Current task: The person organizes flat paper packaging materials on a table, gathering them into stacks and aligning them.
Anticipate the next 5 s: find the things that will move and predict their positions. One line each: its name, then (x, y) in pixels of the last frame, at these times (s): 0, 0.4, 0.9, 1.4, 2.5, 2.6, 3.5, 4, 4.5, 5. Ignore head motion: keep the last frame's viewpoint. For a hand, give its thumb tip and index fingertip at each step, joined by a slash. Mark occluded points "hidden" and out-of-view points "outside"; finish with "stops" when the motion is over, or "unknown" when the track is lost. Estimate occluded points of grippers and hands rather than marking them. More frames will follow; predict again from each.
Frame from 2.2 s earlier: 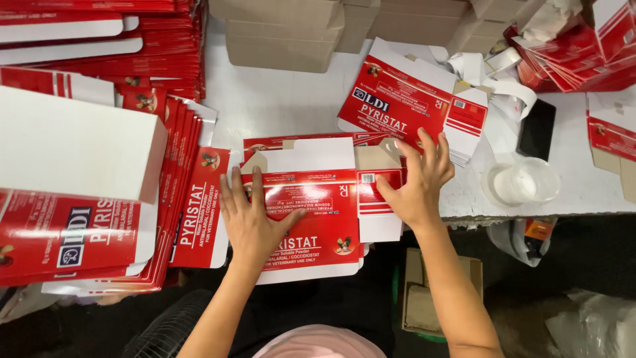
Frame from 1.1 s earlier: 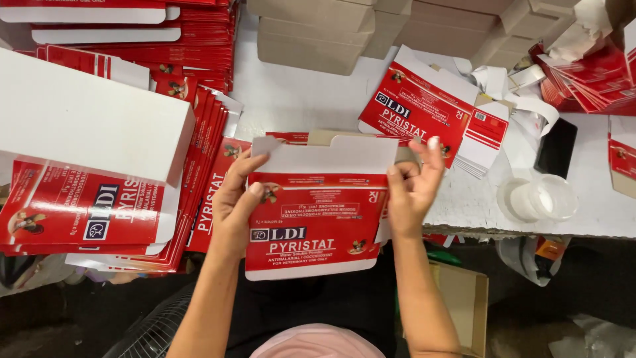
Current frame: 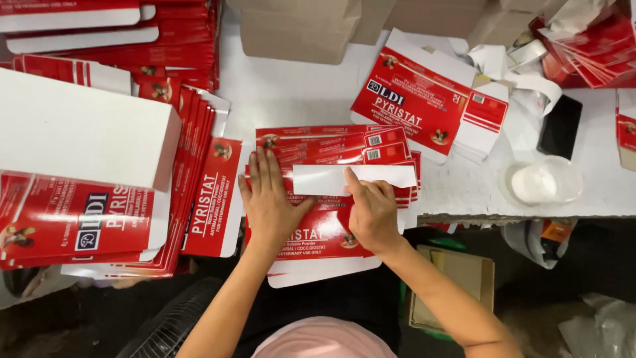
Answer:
red Pyristat carton: (323, 211) (332, 221) (330, 210) (323, 227) hidden hidden hidden hidden hidden hidden
stack of folded red cartons: (330, 194) (330, 194) (337, 200) (336, 210) (369, 133) (390, 159) (348, 167) (360, 166) (354, 178) (369, 167)
left hand: (317, 199)/(266, 153) (320, 191)/(267, 147) (339, 196)/(303, 138) (328, 209)/(326, 125) (323, 180)/(312, 154) (324, 178)/(306, 146) (304, 170)/(268, 139) (280, 182)/(235, 112) (272, 205)/(227, 140) (313, 227)/(255, 173)
right hand: (362, 197)/(354, 172) (437, 172)/(466, 139) (402, 167)/(435, 141) (481, 243)/(480, 233) (449, 191)/(476, 139) (528, 203)/(545, 172) (403, 179)/(416, 124) (438, 193)/(521, 126) (429, 196)/(514, 145) (484, 90)/(511, 69)

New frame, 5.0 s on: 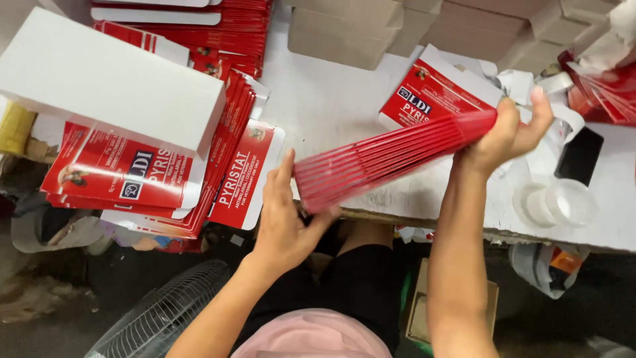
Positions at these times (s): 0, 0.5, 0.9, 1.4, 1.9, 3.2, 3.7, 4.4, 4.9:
stack of folded red cartons: (393, 157) (412, 189) (414, 219) (398, 273) (392, 284) (405, 167) (410, 164) (404, 164) (395, 169)
left hand: (332, 209)/(288, 150) (345, 215)/(347, 195) (346, 247)/(359, 231) (326, 308)/(348, 271) (336, 312)/(340, 287) (368, 168)/(341, 153) (350, 179)/(362, 146) (350, 186)/(357, 147) (337, 187)/(351, 131)
right hand: (509, 105)/(537, 89) (501, 81)/(531, 46) (500, 100)/(502, 117) (460, 157)/(473, 136) (447, 167)/(463, 144) (506, 84)/(532, 64) (508, 85)/(526, 73) (509, 86)/(535, 63) (498, 84)/(526, 63)

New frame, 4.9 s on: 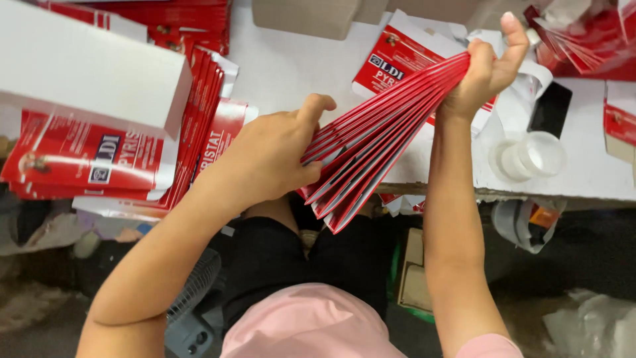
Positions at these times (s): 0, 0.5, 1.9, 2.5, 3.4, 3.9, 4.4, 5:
stack of folded red cartons: (380, 141) (380, 138) (375, 144) (386, 127) (375, 147) (387, 147) (336, 143) (342, 156)
left hand: (319, 164)/(327, 103) (323, 183)/(333, 116) (243, 133)/(259, 158) (326, 170)/(270, 116) (302, 179)/(243, 104) (323, 167)/(315, 101) (309, 131)/(295, 99) (320, 134)/(301, 100)
right hand: (479, 44)/(506, 19) (483, 48)/(509, 21) (495, 62)/(520, 43) (518, 89)/(542, 73) (519, 167)/(535, 137) (512, 163)/(533, 137) (404, 77)/(445, 44) (406, 102)/(448, 76)

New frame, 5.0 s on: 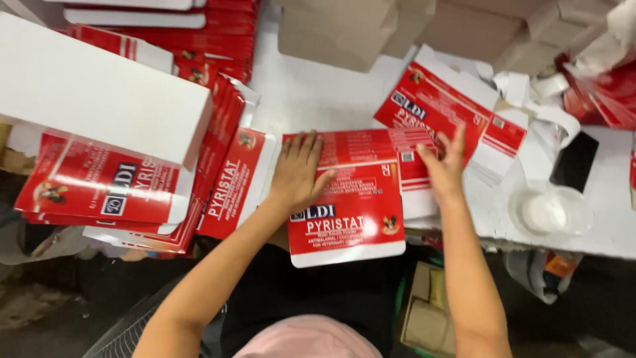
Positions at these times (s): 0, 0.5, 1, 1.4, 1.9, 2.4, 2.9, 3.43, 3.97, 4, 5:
stack of folded red cartons: (353, 194) (373, 184) (400, 199) (336, 110) (341, 111) (360, 144) (163, 117) (107, 104) (102, 119) (106, 122) (130, 166)
white rectangular box: (104, 92) (104, 92) (104, 92) (104, 92) (104, 92) (104, 92) hidden hidden (213, 113) (222, 114) (107, 112)
left hand: (334, 172)/(317, 136) (335, 174)/(325, 135) (399, 240)/(411, 172) (305, 113)/(300, 99) (291, 182)/(277, 158) (254, 193)/(257, 170) (85, 238)/(92, 215) (72, 229)/(92, 194) (76, 217)/(90, 191) (75, 217)/(90, 190) (106, 193)/(18, 192)
right hand: (421, 147)/(465, 124) (441, 157)/(496, 108) (445, 201)/(604, 84) (461, 175)/(577, 174) (433, 179)/(458, 162) (430, 178)/(498, 145) (380, 53)/(376, 10) (153, 143)/(142, 115) (212, 146)/(255, 65) (225, 146)/(276, 70) (130, 167)/(81, 55)

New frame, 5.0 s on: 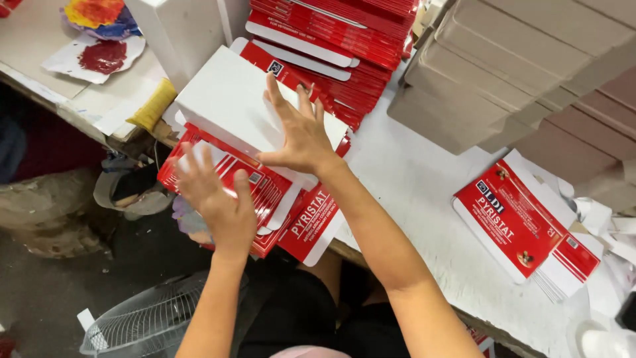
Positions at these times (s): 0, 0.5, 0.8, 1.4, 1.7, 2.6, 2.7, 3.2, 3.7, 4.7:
red Pyristat carton: (519, 221) (519, 221) (518, 221) (517, 218) (507, 212) (404, 300) (421, 307) (426, 277) (436, 282) (428, 277)
left hand: (240, 174)/(193, 152) (227, 166)/(232, 157) (268, 218)/(279, 232) (336, 234)/(336, 249) (346, 236)/(338, 257) (337, 206)/(347, 201) (347, 210)/(351, 215) (368, 224)/(368, 190) (399, 250)/(391, 210) (394, 252)/(383, 212)
right hand: (257, 160)/(273, 74) (454, 180)/(489, 161) (547, 246)/(618, 263) (583, 256)/(635, 233) (602, 239)/outside (507, 290)/(539, 259) (522, 298)/(540, 264) (489, 282)/(532, 251) (611, 342)/outside (614, 357)/outside

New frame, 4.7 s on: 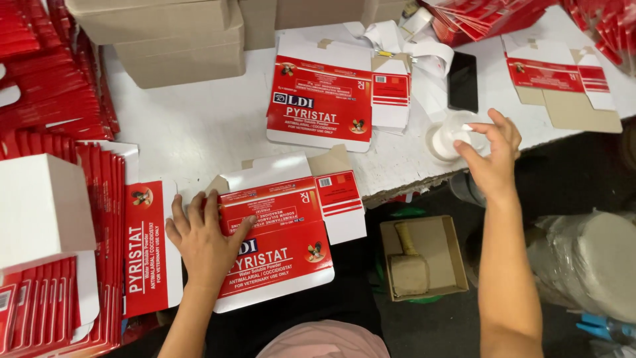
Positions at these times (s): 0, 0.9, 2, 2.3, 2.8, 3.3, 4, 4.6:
red Pyristat carton: (278, 229) (271, 227) (268, 239) (269, 243) (257, 237) (263, 228) (266, 245) (262, 235)
left hand: (253, 220)/(212, 196) (248, 218)/(201, 197) (198, 204)/(192, 182) (200, 202)/(203, 191) (192, 195)/(189, 197) (254, 204)/(211, 172) (235, 190)/(219, 191) (241, 210)/(228, 176)
right hand: (451, 150)/(461, 134) (260, 199)/(242, 180) (320, 153)/(344, 112) (325, 156)/(356, 110) (281, 161)/(285, 132) (331, 169)/(358, 127) (321, 150)/(316, 128) (321, 149)/(334, 103)

